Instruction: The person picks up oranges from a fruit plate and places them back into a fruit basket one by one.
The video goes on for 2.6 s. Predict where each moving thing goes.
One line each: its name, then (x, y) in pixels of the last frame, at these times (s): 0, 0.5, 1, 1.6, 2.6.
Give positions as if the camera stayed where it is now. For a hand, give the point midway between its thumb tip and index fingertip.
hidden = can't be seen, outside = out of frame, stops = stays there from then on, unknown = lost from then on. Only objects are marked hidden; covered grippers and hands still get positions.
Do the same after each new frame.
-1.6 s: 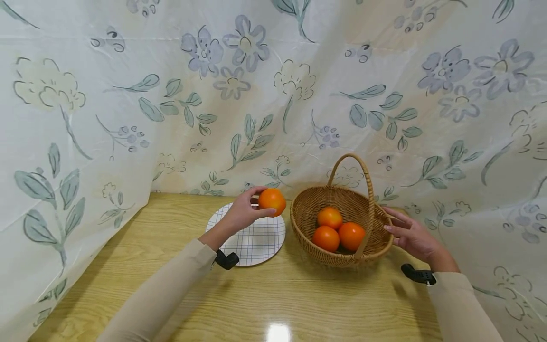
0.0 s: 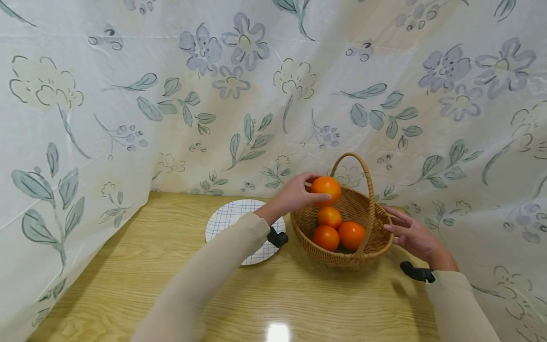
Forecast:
orange: (326, 190) (340, 187) (344, 189) (351, 200) (352, 214)
left hand: (329, 187) (343, 184) (347, 187) (354, 198) (348, 194)

